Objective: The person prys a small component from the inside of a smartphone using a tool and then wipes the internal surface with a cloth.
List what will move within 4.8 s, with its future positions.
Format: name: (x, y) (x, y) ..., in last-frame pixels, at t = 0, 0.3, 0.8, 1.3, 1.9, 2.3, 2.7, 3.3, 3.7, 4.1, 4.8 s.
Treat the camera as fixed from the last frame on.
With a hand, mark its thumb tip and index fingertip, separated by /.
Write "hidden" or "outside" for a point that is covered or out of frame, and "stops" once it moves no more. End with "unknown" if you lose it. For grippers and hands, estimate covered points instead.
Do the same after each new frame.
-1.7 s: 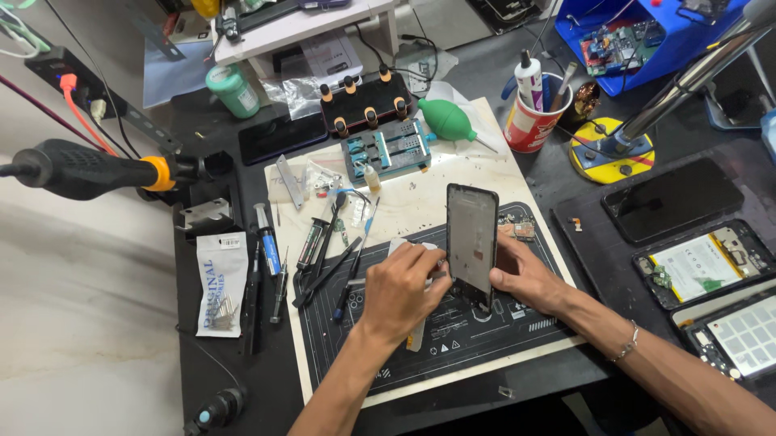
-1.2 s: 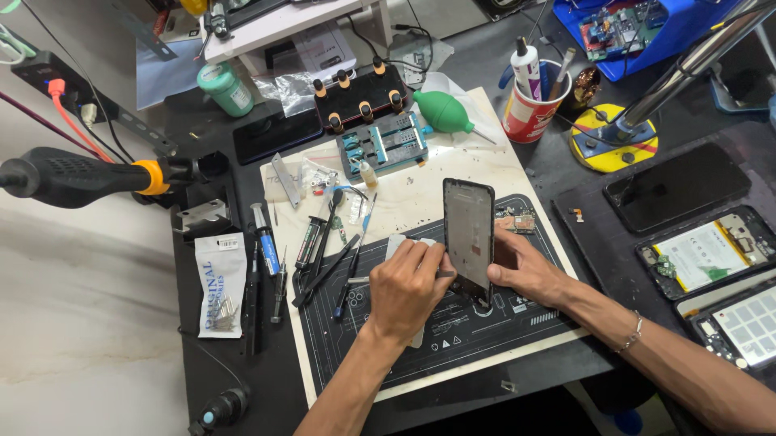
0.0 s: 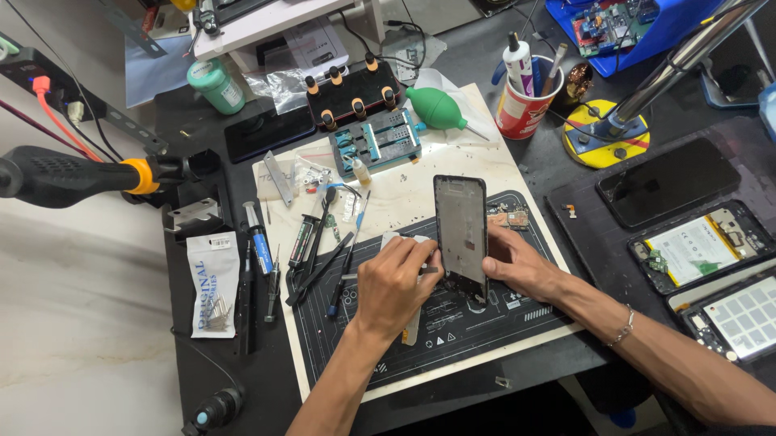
right hand: (489, 266)/(462, 233) (490, 267)/(461, 236) (485, 267)/(464, 230) (487, 270)/(463, 229) (489, 268)/(462, 231) (486, 267)/(464, 232) (485, 267)/(463, 232) (491, 253)/(464, 229) (489, 258)/(465, 233) (490, 248)/(468, 233) (493, 253)/(468, 227)

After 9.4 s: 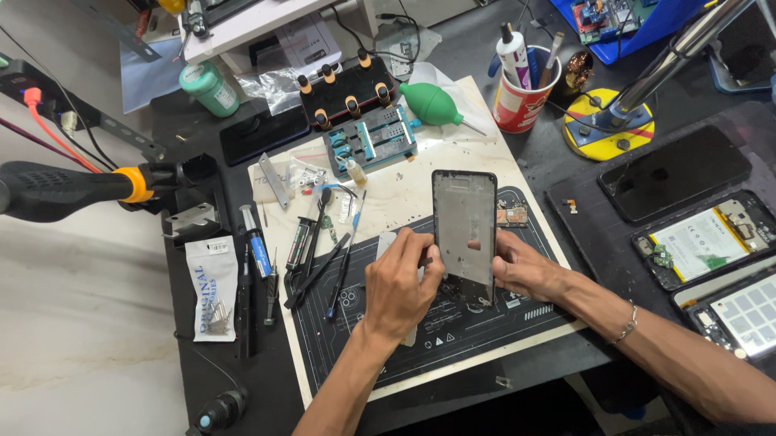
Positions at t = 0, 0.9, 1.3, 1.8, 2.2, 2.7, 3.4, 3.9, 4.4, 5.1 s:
black smartphone frame with grey metal inner plate: (464, 235) (465, 239) (460, 240) (461, 237) (455, 241) (455, 241) (457, 236) (455, 242) (457, 240) (453, 245)
thin metal pry tool: (426, 262) (420, 265) (428, 265) (419, 264) (429, 266) (343, 286) (406, 271) (408, 273) (407, 272) (417, 272)
left hand: (436, 248)/(431, 247) (438, 253)/(432, 246) (433, 251)/(428, 247) (430, 252)/(430, 246) (433, 250)/(426, 249) (419, 246)/(413, 251) (430, 258)/(427, 251) (425, 250)/(420, 249) (429, 257)/(431, 250) (431, 260)/(428, 253)
right hand: (498, 262)/(473, 237) (500, 269)/(466, 235) (495, 275)/(465, 240) (495, 269)/(465, 237) (486, 276)/(453, 243) (489, 270)/(455, 240) (487, 260)/(460, 233) (486, 267)/(456, 238) (490, 260)/(461, 234) (484, 272)/(450, 244)

